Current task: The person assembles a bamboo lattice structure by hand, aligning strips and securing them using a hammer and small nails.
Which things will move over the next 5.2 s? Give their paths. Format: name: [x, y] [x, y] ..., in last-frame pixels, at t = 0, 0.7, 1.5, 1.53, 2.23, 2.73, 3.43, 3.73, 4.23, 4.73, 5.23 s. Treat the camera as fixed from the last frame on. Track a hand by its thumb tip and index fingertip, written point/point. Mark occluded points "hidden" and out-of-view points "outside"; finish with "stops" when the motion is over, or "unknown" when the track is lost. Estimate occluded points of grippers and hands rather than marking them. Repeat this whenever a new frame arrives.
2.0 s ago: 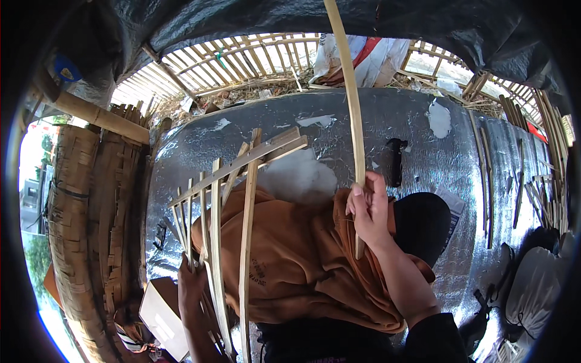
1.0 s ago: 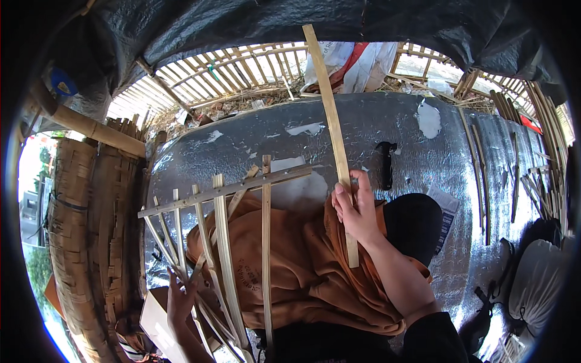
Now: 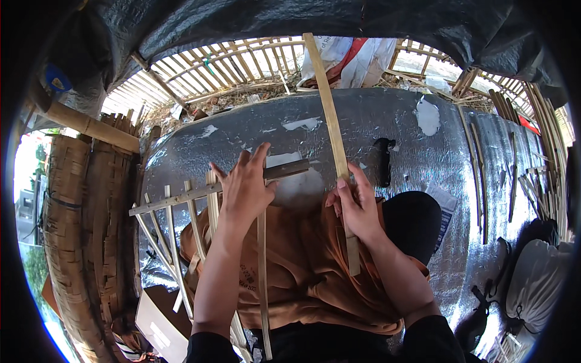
long flat bamboo strip: [339, 152] [319, 165] [352, 223] [353, 226] [325, 243] [319, 245] [326, 239] [326, 239] [332, 230] [330, 228] [318, 239]
bamboo lattice frame: [222, 259] [189, 254] [197, 267] [198, 266] [205, 263] [210, 263] [207, 266] stops
left hand: [271, 184]/[264, 144] [220, 175]/[203, 127] [221, 160]/[209, 129] [220, 159]/[210, 131] [232, 157]/[222, 145] [239, 155]/[229, 141] [172, 125]/[236, 134] [165, 119]/[232, 127] [161, 119]/[231, 129] [160, 120]/[228, 128] [242, 164]/[240, 146]
right hand: [337, 181]/[336, 168] [325, 212]/[321, 187] [368, 288]/[366, 260] [366, 291]/[364, 264] [351, 304]/[346, 265] [345, 300]/[338, 264] [346, 297]/[344, 259] [345, 296]/[344, 258] [345, 292]/[354, 252] [347, 288]/[342, 256] [339, 288]/[333, 253]

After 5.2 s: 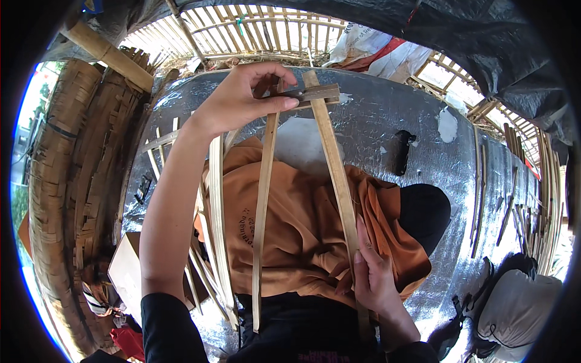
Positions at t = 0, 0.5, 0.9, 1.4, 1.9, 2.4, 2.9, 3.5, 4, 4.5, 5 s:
long flat bamboo strip: [345, 201] [353, 209] [355, 210] [363, 217] [373, 216] [375, 211] [408, 214] [390, 219] [388, 221] [371, 211] [350, 211]
left hand: [292, 105]/[292, 88] [296, 109]/[293, 92] [298, 109]/[296, 92] [298, 108]/[297, 90] [299, 109]/[302, 91] [299, 106]/[302, 88] [306, 112]/[308, 96] [301, 100]/[302, 84] [303, 105]/[305, 88] [302, 105]/[303, 88] [301, 102]/[301, 84]
right hand: [355, 258]/[357, 219] [369, 273]/[367, 228] [369, 279]/[371, 228] [381, 285]/[383, 236] [391, 282]/[387, 240] [389, 255]/[392, 212] [434, 264]/[422, 218] [411, 270]/[401, 229] [407, 264]/[398, 227] [382, 255]/[378, 211] [355, 256]/[360, 210]

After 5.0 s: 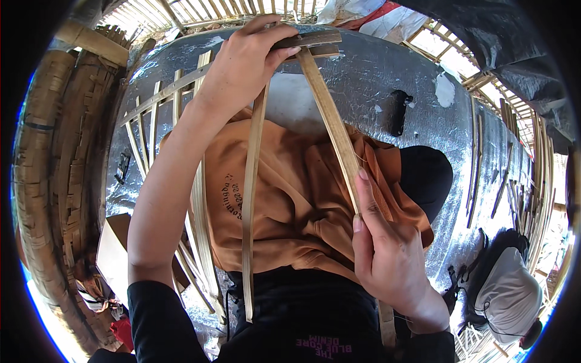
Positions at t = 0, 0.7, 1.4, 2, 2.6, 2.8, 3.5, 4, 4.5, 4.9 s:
long flat bamboo strip: [352, 171] [353, 170] [357, 181] [353, 187] [340, 174] [345, 174] [345, 178] [335, 174] [312, 163] [313, 164]
bamboo lattice frame: [199, 183] [200, 184] [201, 185] [200, 186] [198, 185] [201, 185] [204, 185] [201, 178] [221, 144] [222, 149]
left hand: [291, 49]/[291, 30] [289, 49]/[288, 33] [299, 46]/[302, 29] [299, 34]/[299, 31] [298, 33]/[301, 32] [300, 36]/[305, 32] [305, 42]/[306, 36] [293, 37]/[297, 29] [266, 20]/[278, 14] [270, 25]/[278, 20]
right hand: [358, 224]/[365, 169] [358, 224]/[366, 173] [359, 224]/[364, 183] [325, 93]/[310, 96] [311, 23]/[290, 53] [313, 30]/[295, 45] [317, 42]/[298, 55] [325, 33]/[301, 46] [316, 23]/[284, 35] [297, 40]/[281, 43]

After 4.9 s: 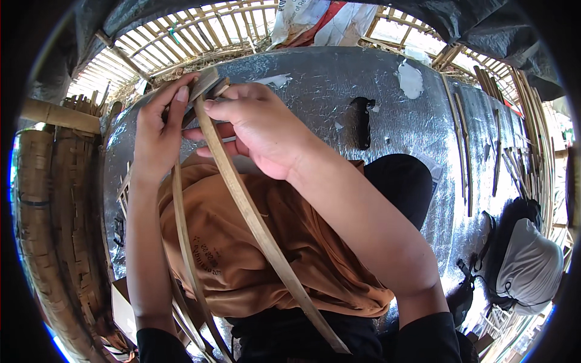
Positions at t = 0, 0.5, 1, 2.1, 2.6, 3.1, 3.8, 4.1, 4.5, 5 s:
long flat bamboo strip: [255, 223] [267, 226] [175, 224] [157, 256] [170, 254] [200, 235] [195, 234] [195, 236] [196, 237] [185, 244]
bamboo lattice frame: [172, 227] [176, 245] [176, 239] [155, 253] [151, 256] [154, 241] [155, 242] [155, 244] [155, 245] [143, 236]
left hand: [183, 89]/[194, 77] [190, 80]/[198, 74] [192, 79]/[204, 80] [174, 84]/[192, 93] [190, 88]/[212, 82] [191, 91]/[211, 84] [189, 93]/[212, 82] [191, 92]/[213, 81] [193, 95]/[215, 86] [164, 204]/[202, 78]
right hand: [203, 103]/[195, 108] [203, 96]/[195, 93] [192, 82]/[188, 78] [165, 107]/[167, 92] [179, 134]/[183, 94] [227, 95]/[230, 95] [216, 113]/[224, 90] [200, 130]/[223, 89] [201, 122]/[227, 88] [209, 118]/[234, 91]

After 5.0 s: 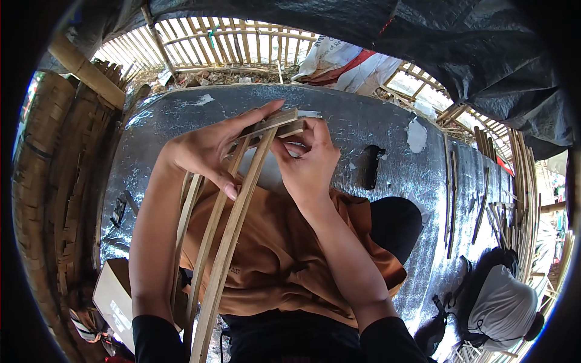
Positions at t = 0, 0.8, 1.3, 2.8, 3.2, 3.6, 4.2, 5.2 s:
long flat bamboo strip: [229, 238] [230, 234] [251, 240] [236, 239] [244, 248] [244, 250] stops
bamboo lattice frame: [186, 222] [194, 229] [193, 223] [202, 230] [202, 230] [200, 231] [200, 231] [192, 227]
left hand: [233, 199]/[276, 104] [283, 147]/[276, 114] [282, 160]/[277, 123] [271, 182]/[290, 126] [274, 183]/[289, 126] [269, 181]/[290, 118] [270, 178]/[292, 122] [270, 163]/[285, 110]
right hand: [270, 138]/[297, 123] [279, 143]/[298, 126] [282, 157]/[304, 136] [288, 155]/[304, 140] [304, 147]/[306, 127] [306, 146]/[301, 137] [305, 144]/[302, 137] [309, 141]/[304, 134]

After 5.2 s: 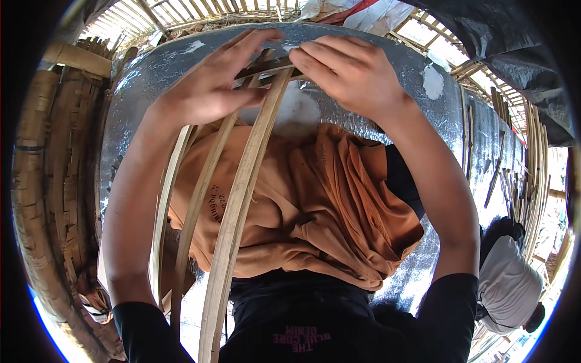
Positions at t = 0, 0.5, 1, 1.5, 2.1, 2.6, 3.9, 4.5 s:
long flat bamboo strip: [236, 207] [267, 216] [284, 219] [294, 216] [305, 218] [306, 223] stops
bamboo lattice frame: [171, 181] [168, 188] [171, 193] [174, 192] [168, 207] [171, 211] [172, 206] [171, 195]
left hand: [262, 94]/[278, 32] [236, 62]/[242, 53] [244, 65]/[244, 64] [231, 64]/[230, 66] [228, 114]/[214, 87] [226, 131]/[220, 113] [230, 131]/[227, 114] [179, 155]/[172, 137]
right hand: [310, 67]/[303, 57] [313, 71]/[305, 60] [319, 76]/[309, 63] [319, 80]/[309, 62] [324, 85]/[313, 69] [324, 90]/[312, 75] stops

